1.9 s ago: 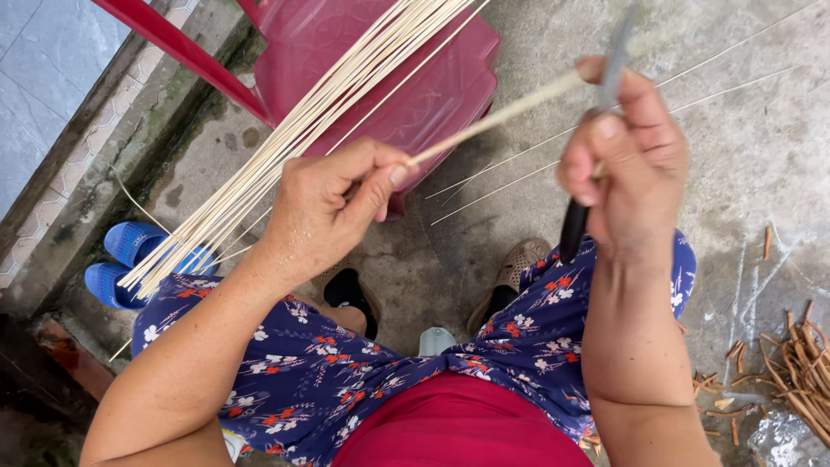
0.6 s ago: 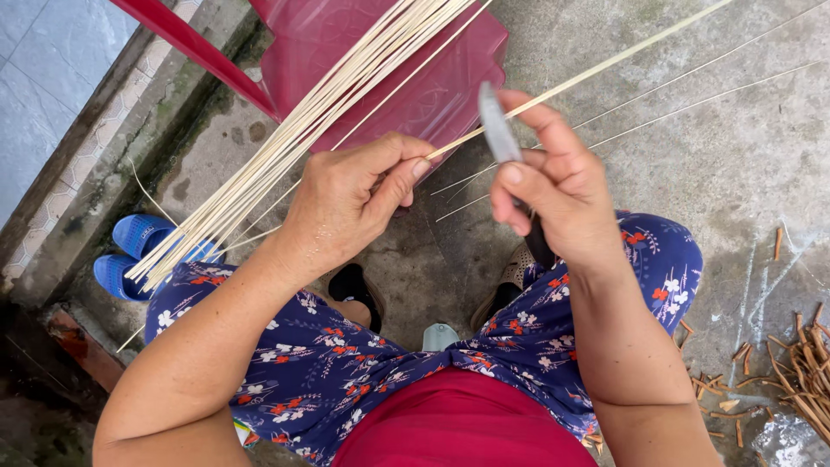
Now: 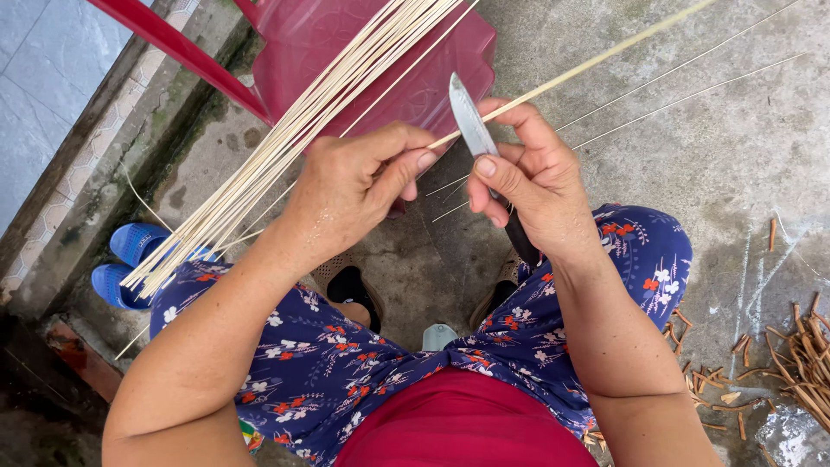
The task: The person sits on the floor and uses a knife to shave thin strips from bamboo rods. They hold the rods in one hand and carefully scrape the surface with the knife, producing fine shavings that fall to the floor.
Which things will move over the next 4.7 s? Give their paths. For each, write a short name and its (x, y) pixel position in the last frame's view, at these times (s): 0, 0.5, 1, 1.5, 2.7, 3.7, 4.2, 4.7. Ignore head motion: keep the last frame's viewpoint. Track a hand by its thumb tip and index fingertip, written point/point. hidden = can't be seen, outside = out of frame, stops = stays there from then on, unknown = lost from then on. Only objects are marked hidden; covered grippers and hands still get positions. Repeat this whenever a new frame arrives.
knife with black handle: (493, 169) (487, 172) (566, 132) (595, 118) (580, 145) (621, 145) (559, 148) (522, 155)
thin bamboo strip: (447, 139) (447, 151) (442, 166) (425, 166) (401, 137) (437, 132) (441, 143) (454, 151)
left hand: (426, 155)/(436, 147) (433, 164)/(444, 164) (418, 179)/(432, 179) (392, 184)/(405, 178) (382, 151)/(395, 153) (426, 145)/(444, 142) (422, 155)/(435, 156) (423, 165)/(438, 169)
right hand: (481, 158)/(473, 111) (479, 159)/(473, 125) (565, 112)/(553, 95) (595, 99)/(591, 77) (582, 122)/(650, 46) (629, 140)/(644, 82) (554, 129)/(567, 70) (514, 141)/(511, 117)

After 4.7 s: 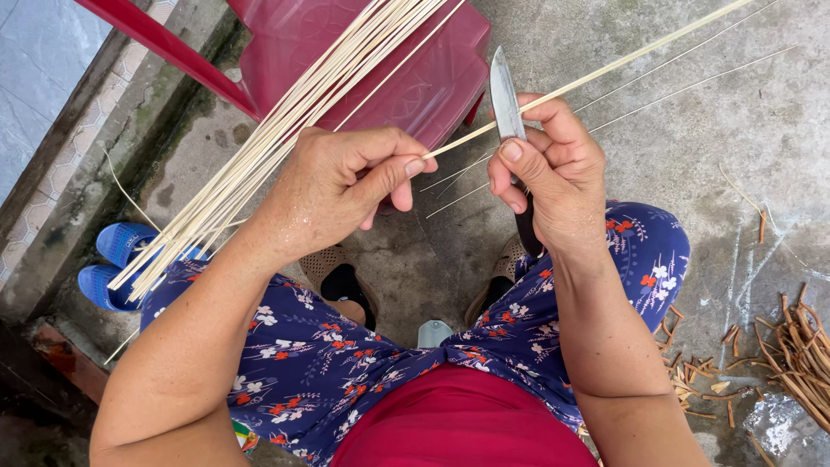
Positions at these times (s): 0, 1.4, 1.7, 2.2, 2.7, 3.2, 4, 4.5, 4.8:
knife with black handle: (516, 150) (488, 164) (691, 155) (725, 193) (674, 162) (712, 139) (653, 112) (645, 114) (639, 111)
thin bamboo strip: (447, 147) (426, 152) (445, 114) (487, 111) (578, 131) (586, 124) stops
left hand: (415, 161)/(431, 165) (387, 173)/(405, 169) (344, 141)/(359, 134) (479, 112)/(494, 112) (577, 130)/(587, 120) (582, 262)/(592, 260) outside (390, 108)/(403, 80) (357, 115)/(339, 94)
right hand: (508, 136)/(505, 111) (489, 157)/(481, 110) (764, 90)/(740, 114) (819, 159)/(778, 186) (708, 118)/(694, 99) (758, 96)/(743, 105) (686, 76)/(671, 79) (678, 76)/(667, 71) (665, 68)/(654, 54)

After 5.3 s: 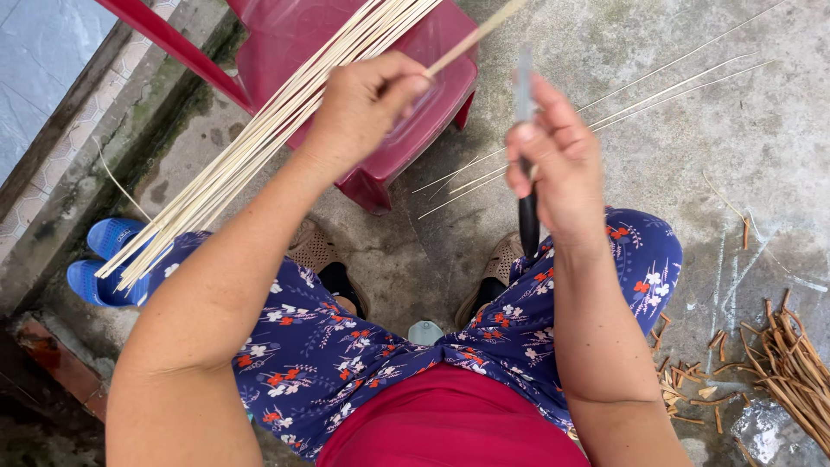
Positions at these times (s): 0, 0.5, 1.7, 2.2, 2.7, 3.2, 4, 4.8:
knife with black handle: (525, 149) (576, 141) (502, 152) (463, 188) (475, 192) (481, 192) (490, 192) (481, 202)
thin bamboo strip: (434, 69) (455, 114) (460, 108) (502, 119) (532, 123) (525, 125) (529, 140) (519, 148)
left hand: (424, 83)/(430, 85) (444, 129)/(455, 116) (387, 143)/(397, 139) (429, 153)/(434, 145) (442, 175)/(449, 157) (446, 180)/(454, 164) (448, 192)/(460, 170) (443, 188)/(455, 162)
right hand: (521, 129)/(522, 82) (592, 94)/(602, 61) (497, 132)/(494, 95) (454, 180)/(455, 131) (467, 187)/(473, 146) (474, 186)/(478, 155) (489, 183)/(487, 170) (476, 197)/(483, 161)

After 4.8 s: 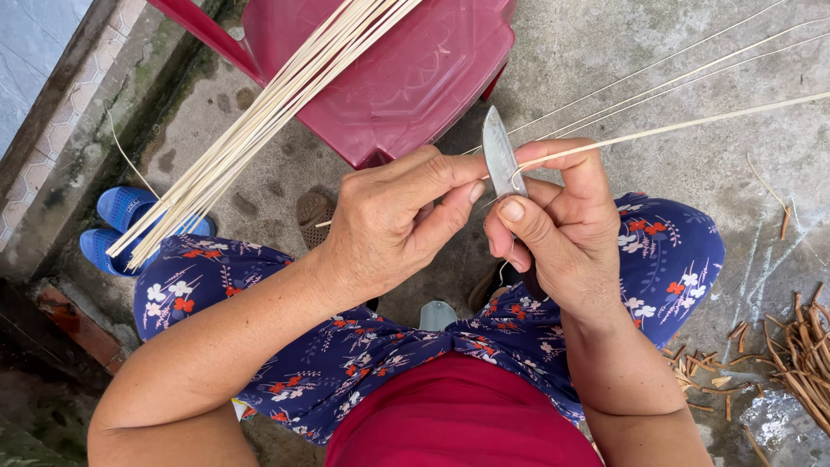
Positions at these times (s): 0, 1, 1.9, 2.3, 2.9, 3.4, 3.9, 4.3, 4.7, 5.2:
knife with black handle: (514, 202) (535, 183) (527, 172) (597, 149) (525, 166) (604, 141) (519, 157) (597, 140) (543, 146) (566, 144)
thin bamboo strip: (571, 153) (566, 136) (557, 134) (555, 133) (520, 137) (531, 134) (503, 138) (512, 139) (489, 142) (461, 154)
left hand: (473, 187)/(490, 160) (466, 192)/(488, 159) (478, 181)/(492, 157) (418, 183)/(432, 161) (470, 173)/(491, 143) (397, 181)/(420, 153) (471, 176)/(484, 133) (414, 178)/(439, 152) (419, 189)/(431, 125) (418, 177)/(446, 143)
right hand: (509, 197)/(519, 156) (527, 178)/(540, 140) (523, 169)/(539, 134) (598, 140)/(618, 116) (516, 159)/(533, 124) (598, 130)/(621, 105) (511, 156)/(531, 128) (591, 130)/(612, 106) (533, 144)/(553, 117) (555, 135)/(567, 110)

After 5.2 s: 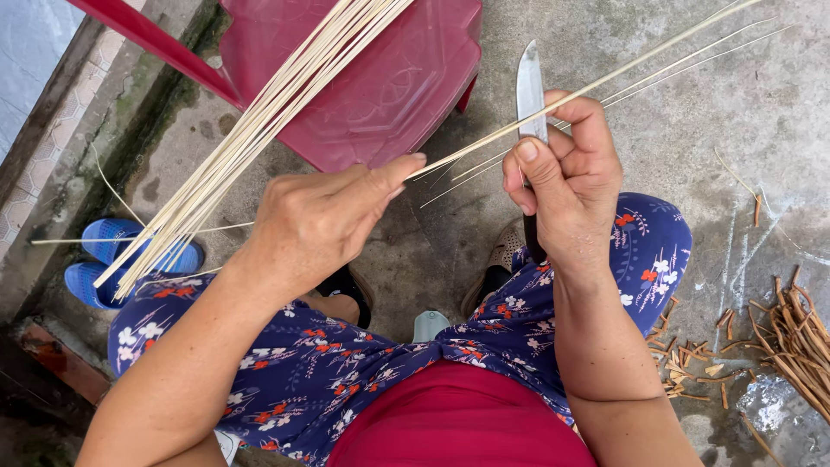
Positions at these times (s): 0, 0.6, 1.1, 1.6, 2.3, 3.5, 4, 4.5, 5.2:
knife with black handle: (533, 150) (504, 154) (598, 127) (517, 162) (531, 149) (669, 123) (646, 50) (551, 9) (434, 93)
thin bamboo strip: (434, 166) (431, 163) (419, 163) (404, 149) (387, 131) hidden hidden (82, 197) (326, 58)
thin split bamboo sliver: hidden hidden hidden hidden hidden (511, 212) (474, 110) (429, 16) (386, 62)
left hand: (396, 191)/(419, 157) (419, 198)/(428, 149) (396, 181)/(419, 148) (393, 158)/(403, 147) (374, 145)/(381, 130) unknown
right hand: (522, 143)/(531, 119) (495, 150)/(506, 124) (583, 103)/(583, 92) (516, 146)/(504, 84) (533, 124)/(529, 73) (724, 64)/(712, 78) outside outside (417, 73)/(392, 14)

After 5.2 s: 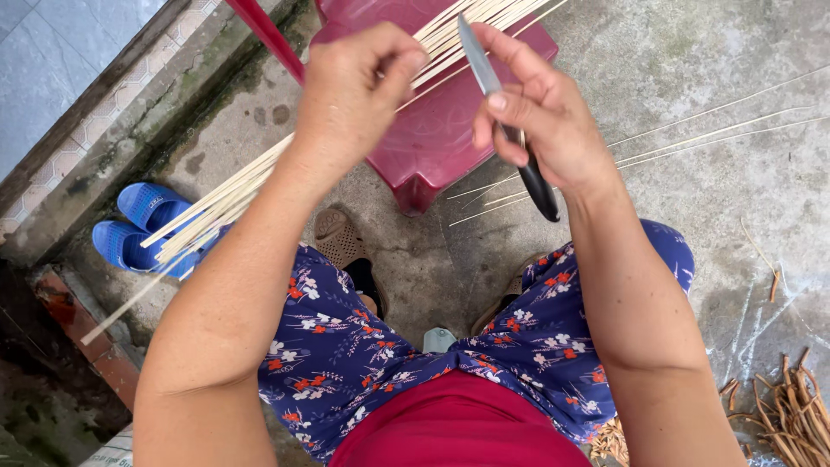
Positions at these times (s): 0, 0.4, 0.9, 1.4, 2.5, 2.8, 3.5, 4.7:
knife with black handle: (507, 117) (705, 87) (549, 146) (666, 127) (556, 162) (578, 148) (717, 127) (552, 212)
thin bamboo strip: (415, 67) (422, 95) (494, 125) (470, 144) (513, 122) (505, 132) (500, 137) (579, 158)
left hand: (421, 54)/(424, 57) (407, 102)/(412, 104) (477, 135)/(487, 124) (448, 148)/(455, 145) (497, 130)/(499, 134) (487, 141)/(498, 138) (417, 153)/(428, 146) (505, 170)/(515, 175)
right hand: (496, 95)/(482, 39) (727, 21)/outside (539, 130)/(542, 93) (678, 100)/(686, 79) (548, 135)/(557, 104) (578, 122)/(579, 98) (745, 90)/(737, 73) (551, 189)/(557, 147)

